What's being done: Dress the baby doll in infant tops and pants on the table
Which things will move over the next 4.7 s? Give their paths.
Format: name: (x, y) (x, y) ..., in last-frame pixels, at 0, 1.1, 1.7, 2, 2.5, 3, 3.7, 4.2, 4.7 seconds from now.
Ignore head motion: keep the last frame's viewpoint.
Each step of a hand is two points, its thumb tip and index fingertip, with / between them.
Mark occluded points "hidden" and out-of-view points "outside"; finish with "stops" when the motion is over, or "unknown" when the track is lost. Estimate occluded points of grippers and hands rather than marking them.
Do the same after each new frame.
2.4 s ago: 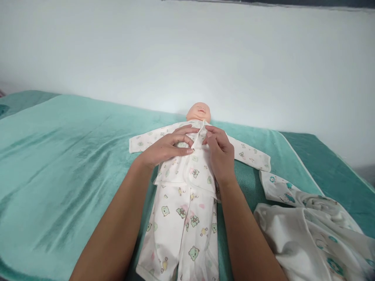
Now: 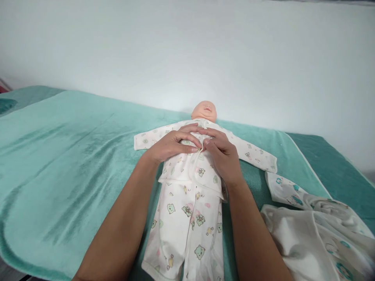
baby top with green bear print: (195, 165) (211, 152) (228, 147) (231, 148) (173, 153) (168, 154) stops
left hand: (199, 151)/(202, 148) (202, 137)/(201, 135) (165, 123)/(161, 123) (160, 121)/(155, 119) (175, 130)/(182, 123) (164, 128)/(171, 124) (163, 130)/(169, 125) (169, 138)/(170, 126) (169, 138)/(167, 127)
right hand: (204, 139)/(201, 151) (234, 129)/(232, 135) (258, 132)/(255, 140) (250, 136)/(251, 138) (228, 144)/(221, 133) (231, 146)/(224, 133) (237, 147)/(232, 137) (232, 149)/(229, 133) (173, 135)/(170, 130)

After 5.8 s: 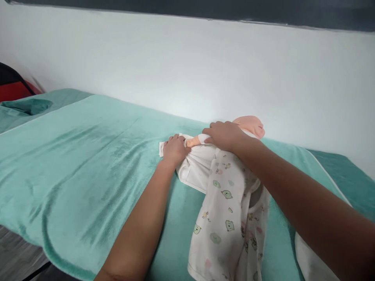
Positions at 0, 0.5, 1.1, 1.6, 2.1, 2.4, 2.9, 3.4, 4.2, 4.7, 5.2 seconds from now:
baby doll: (239, 160) (231, 158) (223, 153) (223, 153) (218, 152) (215, 151) (203, 146) (204, 149) (212, 153) stops
baby top with green bear print: (199, 164) (194, 163) (189, 160) (256, 172) (253, 176) (252, 175) (243, 172) (248, 176) (262, 180) stops
baby pants with green bear print: (231, 211) (231, 211) (231, 211) (231, 211) (231, 211) (231, 211) (231, 211) (231, 211) (218, 202) (215, 208) (217, 214)
left hand: (189, 147)/(186, 142) (188, 141)/(188, 138) (177, 141)/(175, 140) (184, 144)/(191, 131) (251, 155)/(249, 154) (251, 158)/(250, 154) (233, 141)/(237, 137) (236, 148)/(239, 141) (221, 139)/(216, 133) (224, 142)/(216, 144) (226, 139)/(216, 147)
right hand: (206, 139)/(207, 137) (193, 138)/(194, 138) (245, 141)/(243, 134) (267, 159)/(264, 149) (263, 156)/(261, 150) (265, 157)/(260, 152) (269, 158)/(268, 149) (280, 155)/(284, 147) (231, 149)/(229, 140) (225, 151)/(228, 146) (228, 151)/(239, 161)

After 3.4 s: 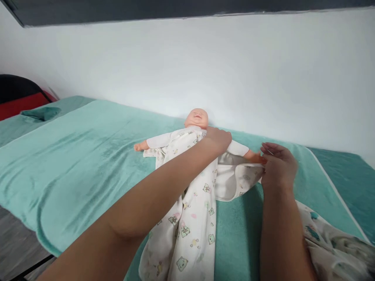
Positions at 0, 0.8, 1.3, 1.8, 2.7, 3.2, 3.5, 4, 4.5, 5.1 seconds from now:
baby pants with green bear print: (187, 207) (183, 201) (180, 207) (179, 213) (181, 228) (180, 229) (179, 231) (177, 241) (174, 245) (179, 232)
left hand: (218, 147)/(223, 140) (195, 138)/(194, 132) (199, 141)/(194, 143) (197, 138)/(192, 146) (173, 174)/(168, 166) (168, 172)/(164, 175) (172, 189)/(167, 179) (161, 196)/(160, 204) (163, 250)/(160, 198) (172, 264)/(166, 220)
right hand: (264, 154)/(269, 146) (205, 148)/(205, 139) (200, 150)/(206, 145) (200, 150)/(212, 160) (201, 190)/(209, 192) (208, 187)/(215, 199) (201, 200)/(209, 192) (197, 222)/(210, 228) (182, 270)/(193, 225) (176, 268)/(193, 238)

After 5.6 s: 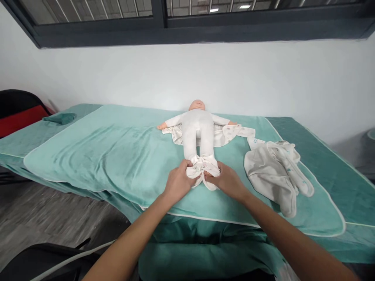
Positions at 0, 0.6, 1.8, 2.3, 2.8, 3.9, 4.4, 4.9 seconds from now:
baby doll: (197, 125) (197, 125) (197, 125) (197, 125) (197, 125) (159, 118) (150, 116) (149, 118)
baby top with green bear print: (221, 135) (221, 135) (221, 135) (221, 135) (221, 135) (221, 135) (221, 135) (201, 134)
baby pants with green bear print: (202, 170) (204, 204) (168, 225) (166, 156) (171, 164) (168, 149) (168, 149) (169, 157)
left hand: (198, 174)/(192, 166) (185, 219)/(190, 196) (136, 136)/(121, 145) (178, 140)/(173, 125) (177, 141)/(173, 133) (150, 112)/(155, 119) (139, 116)/(144, 124) (172, 151)/(165, 147)
right hand: (204, 173)/(210, 171) (221, 210)/(218, 197) (223, 141)/(251, 133) (172, 83)/(165, 99) (188, 119)/(192, 106) (163, 99)/(168, 100) (162, 103)/(168, 107) (199, 126)/(201, 125)

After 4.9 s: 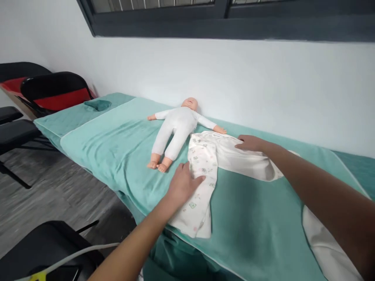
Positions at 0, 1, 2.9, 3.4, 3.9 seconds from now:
baby top with green bear print: (240, 158) (312, 242) hidden outside hidden
baby pants with green bear print: (198, 183) (230, 185) hidden outside hidden
left hand: (201, 173)/(192, 163) (215, 165)/(213, 157) unknown
right hand: (235, 145)/(237, 144) (268, 194)/(257, 180) (212, 197)/(208, 192) (212, 200)/(207, 198) (368, 271)/(361, 251)

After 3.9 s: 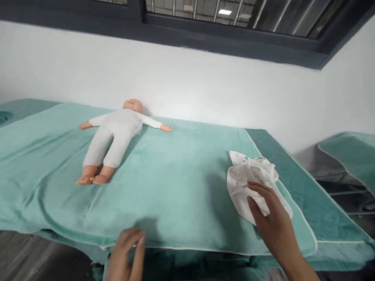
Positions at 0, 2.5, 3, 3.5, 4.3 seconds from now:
white baby top with teal print: (252, 190) hidden (173, 193) (196, 154) (204, 207)
white baby pants with teal print: (249, 160) (260, 180) (273, 190) stops
right hand: (249, 197)/(246, 187) (255, 180)/(258, 169) (184, 160)/(192, 161) (255, 118)/(291, 111) (218, 189)/(217, 173)

